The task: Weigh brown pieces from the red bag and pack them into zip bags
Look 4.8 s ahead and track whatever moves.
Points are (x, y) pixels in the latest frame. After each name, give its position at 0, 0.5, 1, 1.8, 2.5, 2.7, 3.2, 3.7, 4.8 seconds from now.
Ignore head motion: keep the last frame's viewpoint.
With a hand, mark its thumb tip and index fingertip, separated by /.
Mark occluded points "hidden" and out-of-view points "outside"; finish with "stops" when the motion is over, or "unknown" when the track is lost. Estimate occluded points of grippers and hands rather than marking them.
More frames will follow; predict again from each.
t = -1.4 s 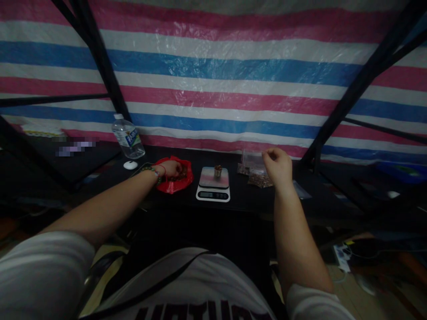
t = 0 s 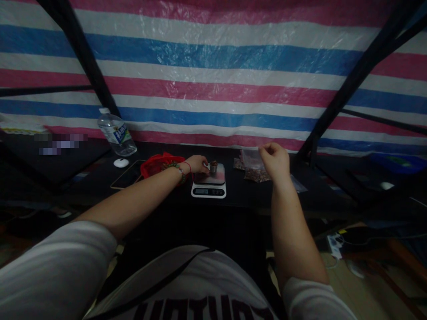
small clear cup: (213, 167) (213, 167) (213, 167) (213, 167) (213, 167) (213, 167) (213, 167) (211, 167) (194, 161)
clear zip bag: (252, 156) (251, 158) (251, 159) (214, 169) (192, 177) (191, 176) (191, 183) (183, 175) (177, 168)
left hand: (208, 174)/(207, 166) (204, 169)/(207, 162) (175, 172)/(172, 171) (208, 174)/(211, 174) (192, 181)/(194, 185) (189, 181)/(188, 186) (195, 191)/(196, 180) (188, 184)/(189, 165) (185, 173)/(181, 161)
right hand: (261, 149)/(260, 151) (261, 150)/(260, 152) (261, 151)/(260, 153) (225, 157)/(226, 160) (193, 178)/(189, 180) (196, 181)/(193, 175) (194, 185)/(189, 183) (204, 170)/(203, 164) (187, 170)/(188, 160)

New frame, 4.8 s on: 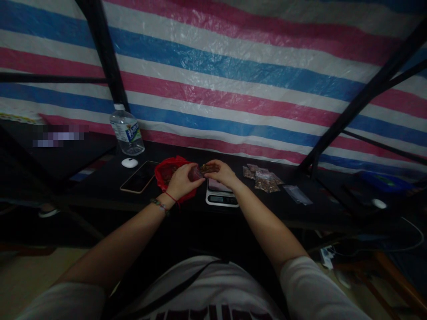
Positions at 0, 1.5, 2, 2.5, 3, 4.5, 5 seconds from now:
small clear cup: (209, 167) (233, 172) stops
handful of brown pieces: (219, 177) (219, 177) (213, 178) (215, 180) (218, 181) (191, 168) hidden
right hand: (205, 176)/(206, 166) (229, 176)/(231, 167) (211, 175)/(209, 175) unknown

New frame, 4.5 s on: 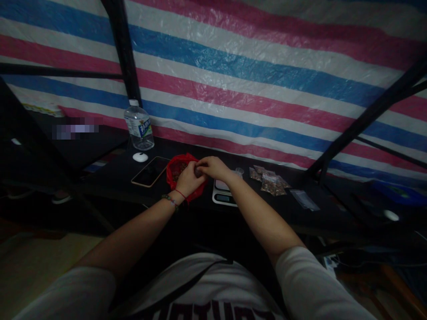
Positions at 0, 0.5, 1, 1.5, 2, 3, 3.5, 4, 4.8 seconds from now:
clear zip bag: (199, 171) (198, 168) (198, 168) (199, 169) (198, 169) (207, 175) (231, 186) (237, 188) (234, 190)
left hand: (205, 175)/(200, 167) (206, 172)/(200, 163) (205, 171)/(199, 163) (205, 171)/(200, 163) (205, 171)/(199, 163) (213, 178)/(211, 169) (229, 192)/(231, 185) (232, 196)/(232, 196) (225, 182)/(223, 181)
right hand: (200, 169)/(195, 167) (208, 160)/(200, 158) (221, 178)/(223, 177) (228, 180)/(225, 180) (226, 181)/(222, 181) (211, 172)/(205, 171) (241, 178)/(238, 178) (239, 180)/(238, 183) (235, 182)/(235, 182)

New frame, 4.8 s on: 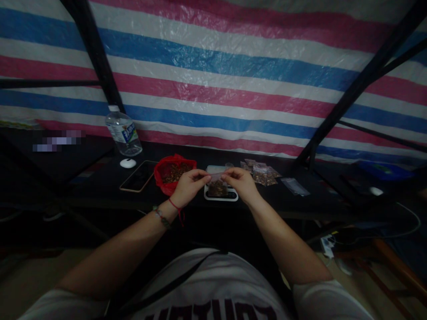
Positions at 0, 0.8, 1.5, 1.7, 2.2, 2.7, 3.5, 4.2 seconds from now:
small clear cup: (229, 165) (229, 165) (229, 165) (229, 165) (229, 165) (229, 165) (229, 165) (195, 167)
clear zip bag: (217, 184) (214, 190) (213, 185) (217, 180) (262, 173) stops
stack of empty zip bags: (295, 187) (295, 187) (295, 187) (295, 187) (295, 187) (290, 181) (249, 188) (254, 191)
left hand: (211, 178)/(210, 177) (214, 182)/(213, 183) (209, 177)/(206, 178) (209, 176)/(207, 171) (179, 161)/(178, 159) (180, 162)/(179, 162) (174, 168)/(178, 167) unknown
right hand: (221, 177)/(222, 177) (214, 183)/(214, 184) (220, 180)/(218, 176) (221, 182)/(220, 178) (266, 172)/(270, 169) (292, 185)/(292, 188) (248, 179)/(248, 174) (198, 172)/(195, 162)

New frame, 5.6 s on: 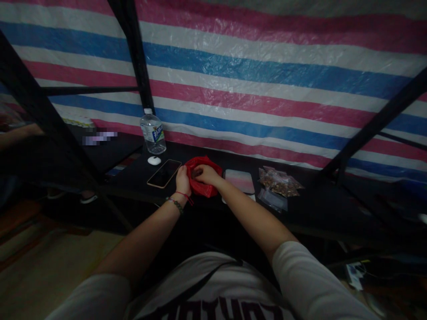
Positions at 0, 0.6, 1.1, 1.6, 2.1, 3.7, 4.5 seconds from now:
small clear cup: (197, 172) (208, 174) (200, 172) (199, 173) (200, 170) (243, 177) (246, 176)
right hand: (194, 180)/(190, 175) (210, 177)/(207, 175) (197, 178)/(194, 176) (195, 179)/(192, 176) (195, 176)/(195, 171) (247, 178)/(252, 167) (263, 174)/(264, 168)

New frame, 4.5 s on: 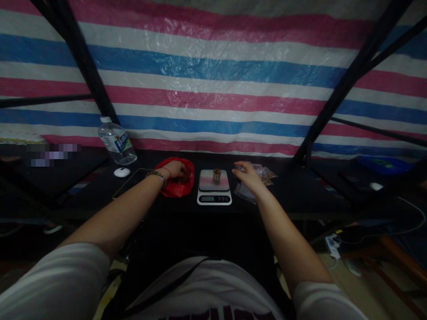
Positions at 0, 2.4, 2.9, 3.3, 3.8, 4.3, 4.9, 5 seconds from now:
handful of brown pieces: (183, 173) (206, 176) (210, 179) stops
pinch of brown pieces: hidden hidden hidden hidden (183, 175) (193, 173) (212, 177) (209, 176)
left hand: (184, 177)/(187, 175) (201, 179)/(205, 175) (186, 173)/(187, 175) unknown

